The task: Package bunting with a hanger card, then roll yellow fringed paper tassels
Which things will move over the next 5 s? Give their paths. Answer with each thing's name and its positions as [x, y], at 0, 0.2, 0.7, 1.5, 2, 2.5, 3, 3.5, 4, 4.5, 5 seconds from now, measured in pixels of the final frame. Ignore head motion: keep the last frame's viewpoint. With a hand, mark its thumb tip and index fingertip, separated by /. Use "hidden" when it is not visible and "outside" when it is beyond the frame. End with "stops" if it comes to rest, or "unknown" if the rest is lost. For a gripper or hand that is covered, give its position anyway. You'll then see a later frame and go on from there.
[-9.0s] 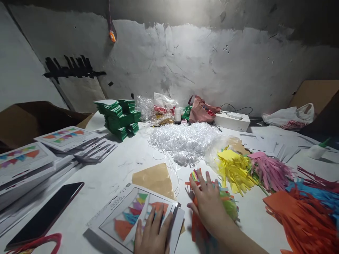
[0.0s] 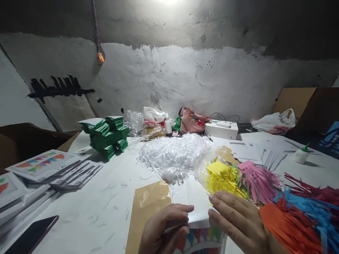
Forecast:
white printed bunting package with hanger tab: [200, 236] [199, 235] [191, 243] [192, 243] [204, 235] [205, 236] [177, 249] outside outside outside outside
glossy tan sticker sheet: [148, 212] [148, 212] [148, 212] [148, 212] [148, 212] [148, 212] [148, 212] [148, 212] [148, 212] [148, 212] [144, 193]
left hand: [183, 229]/[187, 222] [182, 225]/[186, 219] [183, 251]/[179, 202] [180, 220]/[171, 194] [205, 218]/[213, 218] unknown
right hand: [221, 223]/[208, 214] [217, 225]/[206, 211] [198, 223]/[195, 229] [202, 225]/[189, 227] [213, 215]/[204, 212] [215, 227]/[203, 210] [200, 199]/[194, 198] [168, 237]/[164, 230] [171, 253]/[169, 235] [179, 252]/[175, 231] outside/[170, 253]

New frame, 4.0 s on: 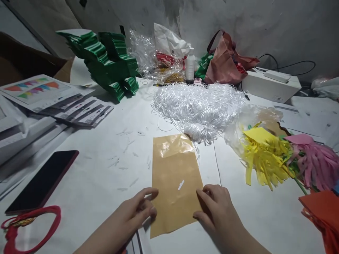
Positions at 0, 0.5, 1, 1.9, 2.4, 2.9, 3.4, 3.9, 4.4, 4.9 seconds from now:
white printed bunting package with hanger tab: [138, 244] [151, 243] outside outside outside [134, 251] [135, 250] outside outside outside
glossy tan sticker sheet: [175, 182] [175, 182] [177, 181] [170, 168] [173, 175] [179, 177] [179, 176] [176, 180] [181, 178] [177, 185]
left hand: [155, 203]/[160, 196] [168, 203]/[173, 199] [168, 214]/[171, 221] [165, 202]/[159, 221] [166, 201]/[168, 219] [169, 198]/[171, 213] [167, 194]/[159, 223] [163, 195]/[167, 206] [169, 201]/[179, 207] [136, 191]/[140, 182]
right hand: [199, 208]/[197, 194] [208, 211]/[205, 193] [202, 220]/[200, 212] [176, 233]/[171, 227] [179, 201]/[171, 197] [182, 198]/[174, 200] [184, 205]/[174, 205] [192, 210]/[185, 212] [181, 205]/[176, 212] outside/[186, 203]

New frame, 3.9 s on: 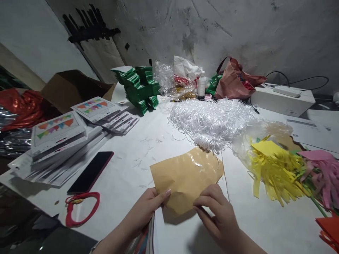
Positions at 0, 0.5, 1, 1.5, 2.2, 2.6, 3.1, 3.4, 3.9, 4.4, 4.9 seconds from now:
white printed bunting package with hanger tab: [151, 236] [157, 244] [160, 245] outside outside outside outside outside outside outside outside
left hand: [176, 189]/[179, 200] [181, 194]/[188, 203] [158, 183]/[159, 179] outside [201, 244]/[215, 243] [201, 241]/[213, 241] [199, 237]/[209, 235] [200, 237]/[210, 238] [198, 232]/[207, 237] [199, 234]/[209, 236] [200, 240]/[209, 235]
right hand: [198, 204]/[193, 203] [190, 199]/[186, 205] [177, 247]/[194, 197] [246, 251]/[252, 240] outside [234, 252]/outside [233, 240]/outside [237, 243]/outside outside [228, 252]/outside [221, 237]/[222, 241]

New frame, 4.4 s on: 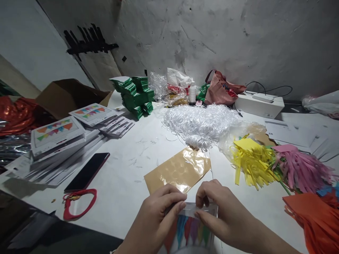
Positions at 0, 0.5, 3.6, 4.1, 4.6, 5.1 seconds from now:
yellow fringed paper stack: [253, 162] [253, 162] [253, 162] [253, 162] [249, 156] [261, 157]
right hand: [203, 213]/[201, 211] [200, 205]/[199, 205] unknown

